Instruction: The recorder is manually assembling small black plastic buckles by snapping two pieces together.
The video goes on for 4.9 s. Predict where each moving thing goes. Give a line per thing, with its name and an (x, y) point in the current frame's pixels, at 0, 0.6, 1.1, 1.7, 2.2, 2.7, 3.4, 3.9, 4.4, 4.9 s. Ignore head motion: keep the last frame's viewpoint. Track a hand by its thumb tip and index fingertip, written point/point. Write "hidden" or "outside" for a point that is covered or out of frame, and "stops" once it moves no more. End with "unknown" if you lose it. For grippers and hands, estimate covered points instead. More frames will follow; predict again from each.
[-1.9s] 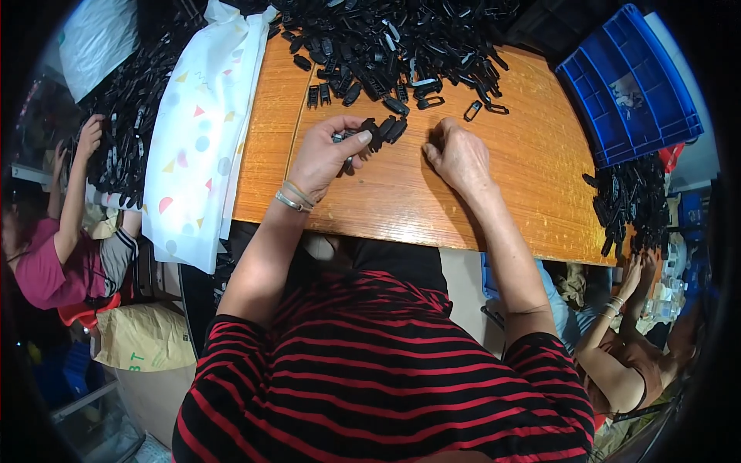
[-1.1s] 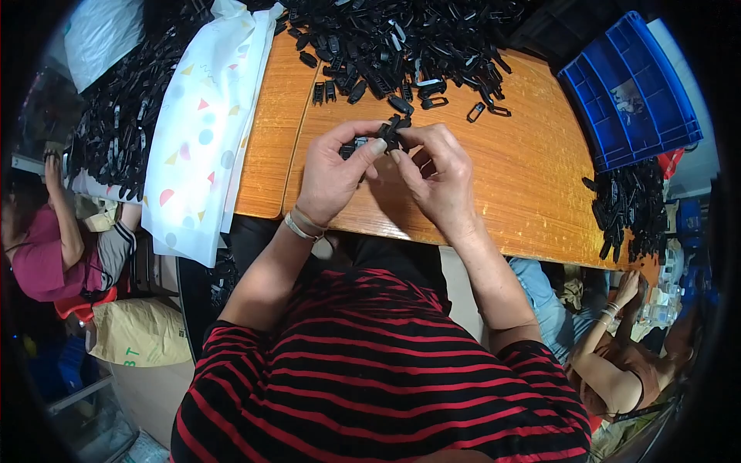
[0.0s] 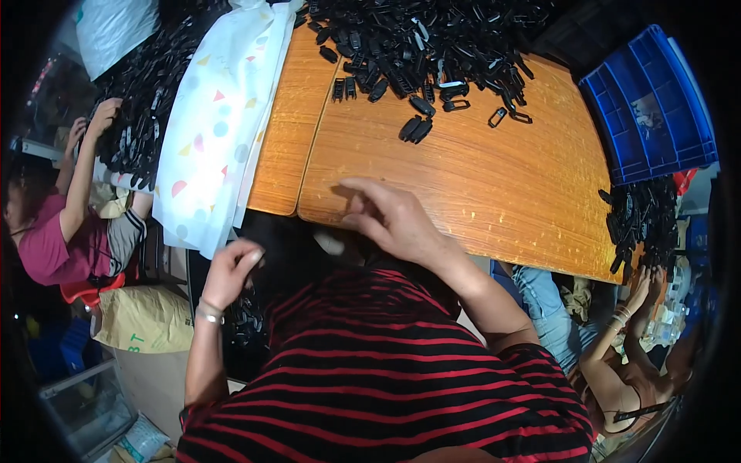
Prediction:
black buckle frame: (456, 105) (449, 103) (450, 155) (440, 144) (426, 146) hidden hidden hidden hidden hidden
black buckle frame: (497, 117) (497, 117) (497, 117) (497, 117) (497, 117) (497, 117) (490, 119) (461, 141) (464, 153) (454, 144)
left hand: (256, 254)/(257, 249) (390, 154)/(398, 133) (389, 128)/(387, 120) (404, 137)/(403, 125) (406, 147)/(409, 130) (405, 147)/(415, 158) (434, 136)/(422, 122) (419, 141)/(415, 131) (407, 136)/(405, 127) (415, 135)/(413, 123)
right hand: (352, 217)/(343, 183) (451, 107)/(455, 98) (450, 164)/(453, 148) (437, 156)/(445, 146) (416, 157)/(424, 142) (389, 178)/(404, 156) (495, 125)/(489, 111) (462, 141)/(466, 135) (465, 160)/(473, 150) (451, 155)/(458, 147)

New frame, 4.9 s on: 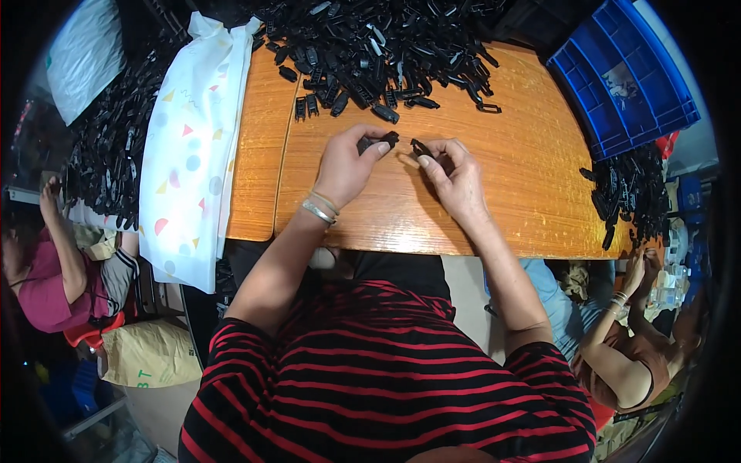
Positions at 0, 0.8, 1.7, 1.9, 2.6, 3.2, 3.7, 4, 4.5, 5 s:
black buckle body: (387, 141) (383, 157) hidden hidden hidden hidden hidden hidden hidden hidden
black buckle frame: (421, 149) (392, 159) hidden hidden hidden hidden hidden hidden hidden hidden
black buckle body: (384, 113) (384, 113) (389, 115) (389, 118) (389, 126) (396, 130) (398, 134) (386, 152) (306, 247) hidden
black buckle frame: (423, 102) (423, 102) (417, 102) (418, 115) (435, 141) (428, 130) (409, 140) (391, 155) hidden hidden
left hand: (384, 144)/(381, 132) (387, 159)/(390, 147) (392, 118)/(390, 110) (381, 118)/(381, 109) (384, 133)/(383, 122) (396, 132)/(396, 123) (394, 144)/(395, 129) (385, 147)/(394, 134) (301, 227)/(314, 246) (258, 299)/(247, 289)
right hand: (423, 159)/(429, 150) (390, 170)/(399, 148) (424, 103)/(432, 95) (424, 118)/(426, 110) (439, 146)/(450, 138) (432, 140)/(439, 128) (408, 149)/(414, 136) (391, 166)/(404, 141) (336, 238)/(338, 209) (434, 163)/(433, 149)

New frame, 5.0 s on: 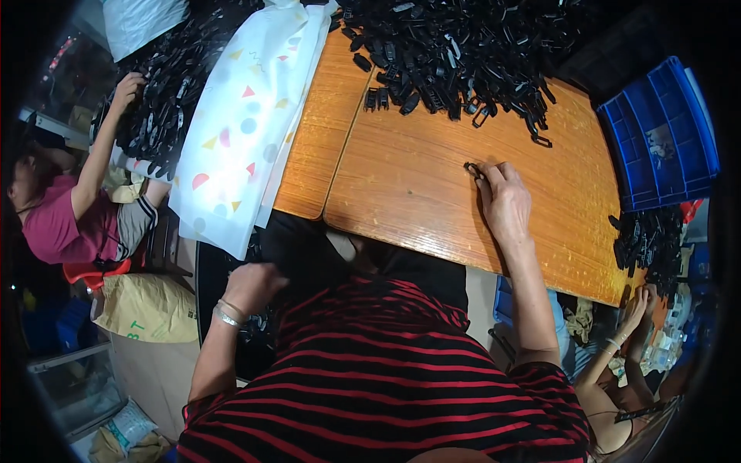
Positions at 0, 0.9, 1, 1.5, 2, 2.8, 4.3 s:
black buckle frame: (475, 171) (466, 187) (464, 174) (440, 146) hidden hidden hidden
black buckle body: (370, 100) (365, 103) (381, 111) (426, 138) (415, 170) hidden hidden
black buckle body: (383, 98) (383, 98) (383, 98) (383, 98) (383, 98) (382, 98) (426, 137)
black buckle frame: (480, 116) (480, 116) (480, 116) (480, 116) (480, 116) (478, 120) (436, 141)
left hand: (280, 275)/(271, 263) (367, 111)/(361, 96) (381, 118)/(378, 109) (419, 147)/(421, 129) (409, 151)/(419, 157) (393, 104)/(368, 104) (425, 145)/(429, 135)
right hand: (483, 180)/(484, 167) (468, 195)/(475, 182) (462, 184)/(468, 172) (435, 156)/(441, 139) (407, 176)/(427, 152) (482, 126)/(480, 114) (435, 151)/(439, 134)

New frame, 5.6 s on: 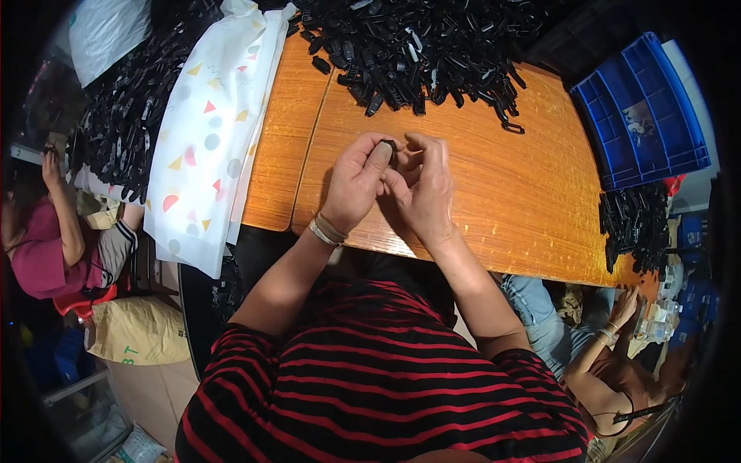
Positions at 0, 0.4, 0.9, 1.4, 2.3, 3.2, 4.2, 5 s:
black buckle body: (374, 105) (374, 105) (382, 117) (390, 127) (398, 137) (393, 159) hidden hidden
black buckle frame: hidden hidden (456, 97) (458, 97) (421, 131) (402, 165) hidden hidden
black buckle frame: hidden hidden hidden hidden hidden (439, 146) (435, 154) (422, 163)
left hand: (388, 145)/(400, 145) (394, 137)/(397, 151) (382, 110)/(368, 102) (387, 131)/(382, 119) (395, 136)/(396, 126) (388, 148)/(402, 147) (287, 260)/(284, 255) (362, 111)/(366, 103)
right hand: (391, 163)/(407, 135) (386, 166)/(397, 142) (452, 101)/(459, 98) (455, 95)/(464, 93) (426, 142)/(431, 129) (386, 175)/(402, 139) (438, 160)/(446, 150) (425, 173)/(438, 168)

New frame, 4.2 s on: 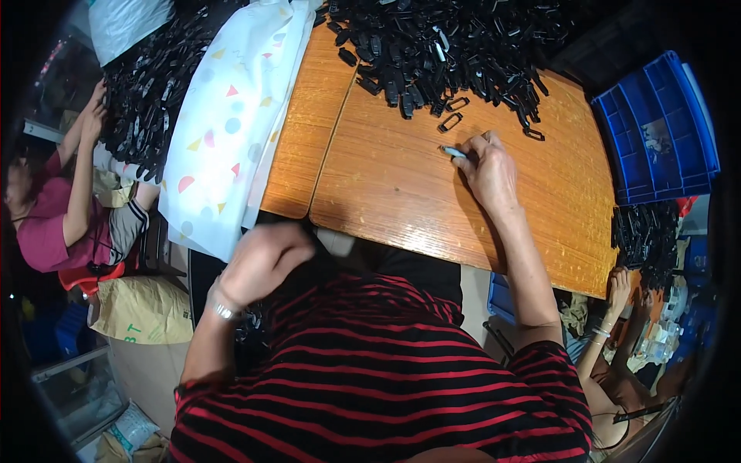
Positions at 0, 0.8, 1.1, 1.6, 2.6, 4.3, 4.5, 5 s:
black buckle frame: (455, 153) (442, 161) (436, 142) (435, 134) (427, 140) hidden hidden hidden
black buckle body: hidden (392, 109) (407, 124) (425, 133) (419, 136) hidden hidden hidden
black buckle body: (368, 86) (368, 86) (368, 86) (368, 86) (368, 86) (384, 112) (401, 116) (409, 123)
black buckle frame: (450, 122) (450, 122) (450, 122) (450, 122) (450, 122) (440, 115) (421, 123) (418, 131)
left hand: (300, 249)/(297, 244) (385, 105)/(389, 97) (411, 136)/(403, 117) (419, 140)/(423, 126) (413, 144)/(418, 122) (384, 121)/(381, 105) (404, 126)/(402, 107) (401, 131)/(402, 112)
right hand: (458, 159)/(467, 150) (444, 171)/(458, 167) (434, 150)/(444, 133) (429, 142)/(434, 126) (427, 151)/(433, 135) (441, 124)/(443, 104) (417, 136)/(424, 112) (414, 142)/(423, 123)

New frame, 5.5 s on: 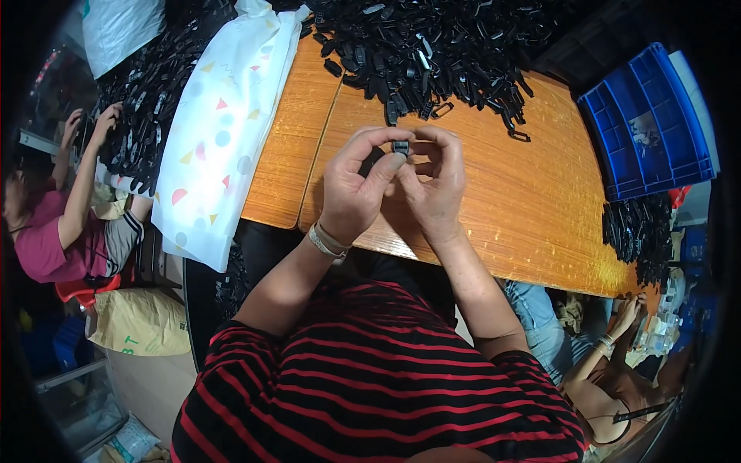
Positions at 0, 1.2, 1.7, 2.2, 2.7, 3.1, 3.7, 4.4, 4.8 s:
black buckle frame: (441, 110) (435, 120) (431, 133) (413, 139) (405, 142) (401, 165) hidden hidden hidden
black buckle body: (391, 112) (393, 119) (394, 113) (398, 131) (398, 137) (394, 161) hidden hidden hidden
left hand: (400, 158)/(405, 137) (382, 115)/(390, 112) (394, 117)/(394, 97) (393, 139)/(395, 121) (400, 149)/(399, 122) (390, 163)/(398, 147) (305, 215)/(315, 217) (335, 210)/(340, 197) (393, 118)/(406, 102)
right hand: (398, 157)/(419, 130) (447, 118)/(443, 108) (436, 138)/(443, 128) (409, 152)/(416, 131) (405, 156)/(415, 141) (383, 180)/(396, 140) (332, 234)/(324, 199) (438, 125)/(437, 113) (420, 123)/(413, 110)

